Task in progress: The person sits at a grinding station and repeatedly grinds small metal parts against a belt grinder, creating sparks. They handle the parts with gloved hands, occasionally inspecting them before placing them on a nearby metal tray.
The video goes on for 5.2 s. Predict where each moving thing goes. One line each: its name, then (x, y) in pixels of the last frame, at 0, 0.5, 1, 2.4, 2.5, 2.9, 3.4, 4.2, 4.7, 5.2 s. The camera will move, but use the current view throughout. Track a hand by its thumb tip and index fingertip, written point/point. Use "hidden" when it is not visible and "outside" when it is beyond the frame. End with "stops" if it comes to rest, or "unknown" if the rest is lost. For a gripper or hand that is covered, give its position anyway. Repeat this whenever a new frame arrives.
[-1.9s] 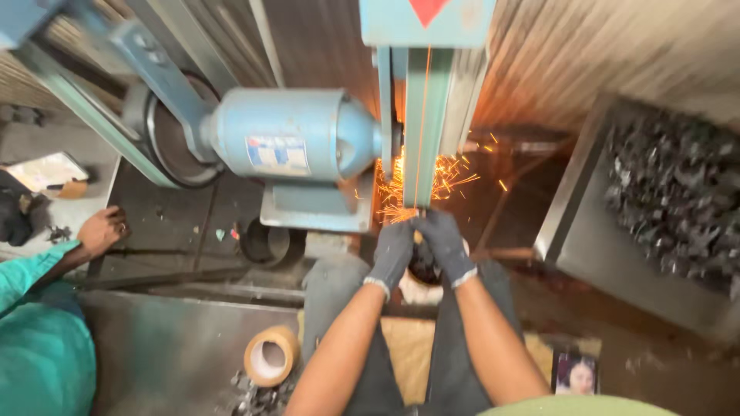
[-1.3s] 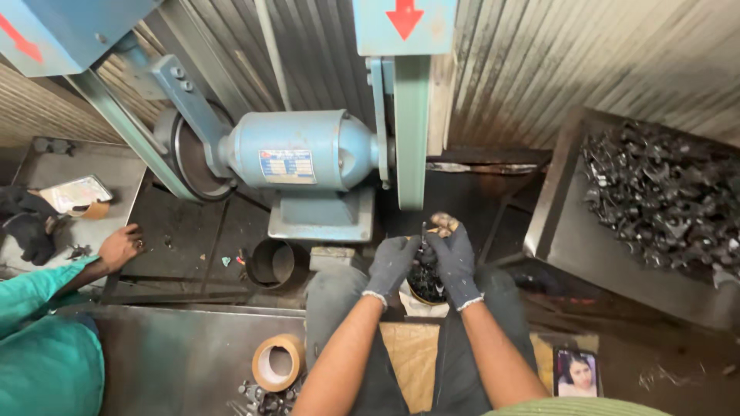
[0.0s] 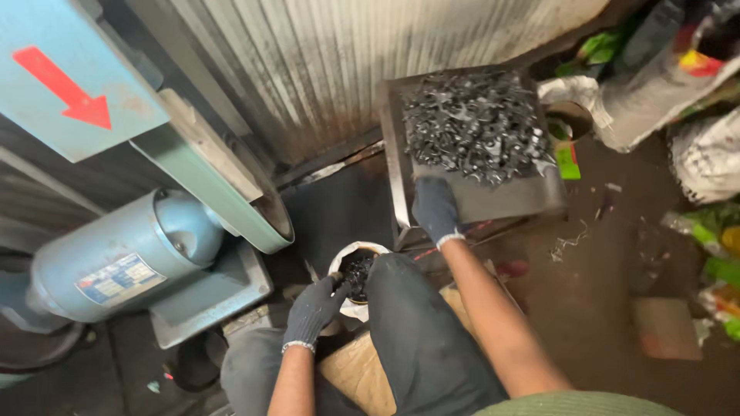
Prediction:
small dark forked metal part: hidden (449, 208) (452, 200) (343, 312) (351, 307) (346, 306) (303, 275) (305, 259) (293, 263) (321, 261)
left hand: (346, 287)/(337, 278) (346, 308)/(338, 299) (346, 302)/(339, 299) (330, 310)/(339, 304) (346, 315)/(345, 294) (347, 320)/(331, 295) (300, 280)/(298, 287) (299, 265)/(308, 276) (285, 270)/(291, 275) (319, 269)/(316, 275)
right hand: (416, 192)/(419, 190) (499, 296)/(511, 259) (440, 209)/(451, 190) (350, 318)/(347, 310) (358, 309)/(354, 299) (349, 310)/(348, 311) (307, 268)/(314, 272) (317, 255)/(319, 257) (302, 262)/(297, 262) (327, 259)/(323, 248)

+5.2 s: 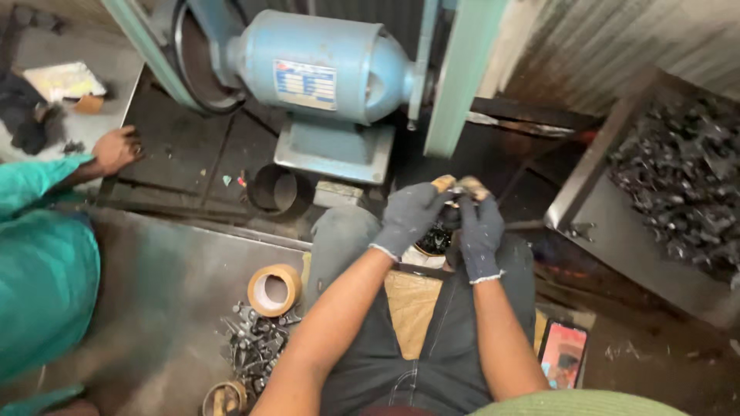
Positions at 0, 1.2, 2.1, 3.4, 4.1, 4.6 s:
small dark forked metal part: (457, 191) (441, 172) (426, 171) (441, 202) (429, 175) (434, 176)
left hand: (449, 196)/(438, 198) (440, 179)/(437, 169) (418, 172)/(411, 182) (437, 199)/(438, 209) (423, 172)/(426, 182) (429, 181)/(431, 178)
right hand: (466, 194)/(468, 182) (445, 183)/(444, 178) (430, 178)/(431, 174) (438, 220)/(441, 185) (428, 176)/(424, 179) (431, 191)/(430, 176)

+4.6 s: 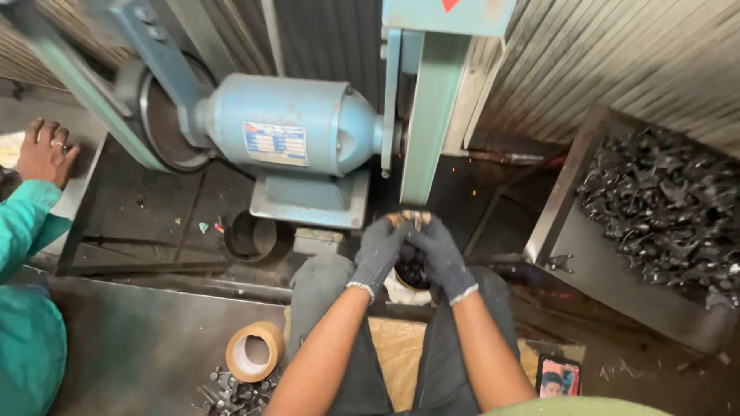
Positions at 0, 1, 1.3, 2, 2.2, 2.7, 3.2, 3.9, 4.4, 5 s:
small dark forked metal part: (412, 217) (402, 212) (414, 223) (422, 230) (426, 232) (427, 213) hidden hidden hidden hidden
small dark forked metal part: (558, 263) (558, 263) (558, 263) (558, 263) (558, 263) (558, 263) (502, 259) (427, 253) (400, 218) (435, 228)
left hand: (407, 223)/(409, 218) (398, 218)/(402, 224) (401, 226)/(401, 230) (416, 230)/(419, 235) (420, 236)/(412, 248) (421, 225)/(427, 228) (423, 242)/(420, 231) (418, 262)/(418, 245) (391, 221)/(383, 226) (426, 232)/(419, 231)
right hand: (410, 233)/(407, 217) (399, 214)/(393, 208) (404, 240)/(408, 220) (433, 220)/(435, 210) (433, 235)/(438, 219) (440, 197)/(438, 195) (541, 242)/(555, 243) (419, 255)/(428, 253) (406, 224)/(404, 229) (441, 236)/(439, 227)

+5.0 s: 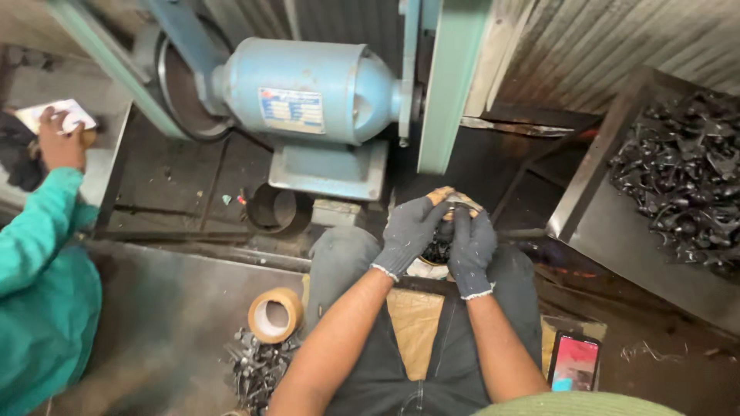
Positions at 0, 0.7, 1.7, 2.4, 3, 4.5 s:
small dark forked metal part: (456, 200) (451, 202) (440, 184) (424, 186) (439, 184) (425, 184)
left hand: (445, 205)/(438, 203) (445, 204)/(431, 206) (436, 190)/(433, 192) (418, 192)/(412, 198) (439, 192)/(434, 195) (426, 196)/(421, 193)
right hand: (461, 209)/(460, 200) (458, 205)/(458, 195) (447, 189)/(443, 188) (435, 191)/(435, 192) (453, 183)/(449, 186) (426, 188)/(419, 183)

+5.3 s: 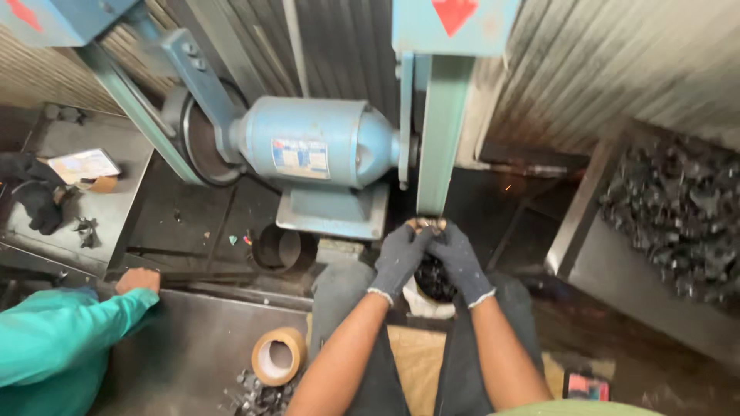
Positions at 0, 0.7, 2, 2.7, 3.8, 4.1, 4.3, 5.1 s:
small dark forked metal part: hidden hidden hidden hidden (459, 270) (445, 274) (445, 276) (412, 229)
left hand: (423, 223)/(419, 225) (421, 231)/(425, 234) (451, 266)/(444, 258) (456, 286)/(461, 262) (436, 276)/(442, 262) (434, 273)/(443, 266) (440, 278)/(448, 264) (402, 228)/(402, 232)
right hand: (425, 240)/(426, 225) (424, 235)/(417, 224) (574, 202)/(586, 190) (580, 266)/(596, 261) (459, 278)/(468, 266) (445, 285)/(454, 276) (445, 283)/(449, 284) (418, 231)/(413, 241)

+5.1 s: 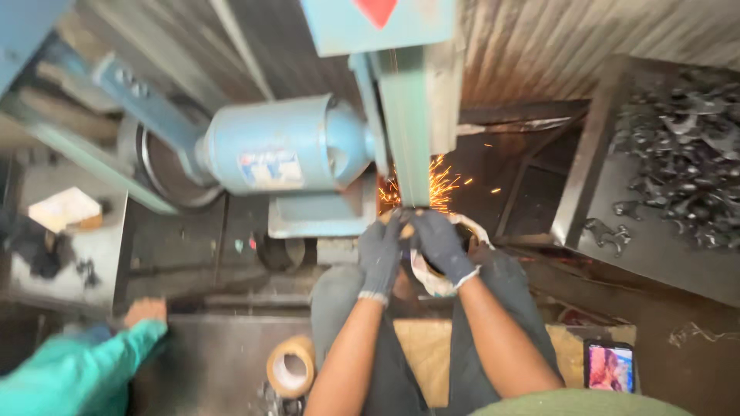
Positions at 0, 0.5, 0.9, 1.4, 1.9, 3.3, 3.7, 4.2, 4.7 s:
small dark forked metal part: (407, 215) (438, 220) (438, 208) (431, 224) (427, 216) (442, 226) (418, 210) (429, 208) (449, 213)
left hand: (395, 218)/(397, 220) (428, 228)/(417, 238) (437, 210)/(431, 224) (424, 224)/(422, 219) (421, 217)/(417, 230) (431, 235)/(430, 219) (409, 216)/(404, 220) (427, 214)/(421, 225) (438, 218)/(438, 212)
right hand: (414, 216)/(410, 226) (444, 231)/(440, 223) (452, 212)/(446, 208) (441, 233)/(438, 234) (436, 218)/(435, 220) (448, 230)/(441, 226) (425, 208)/(428, 210) (441, 209)/(435, 211) (450, 223)/(452, 204)

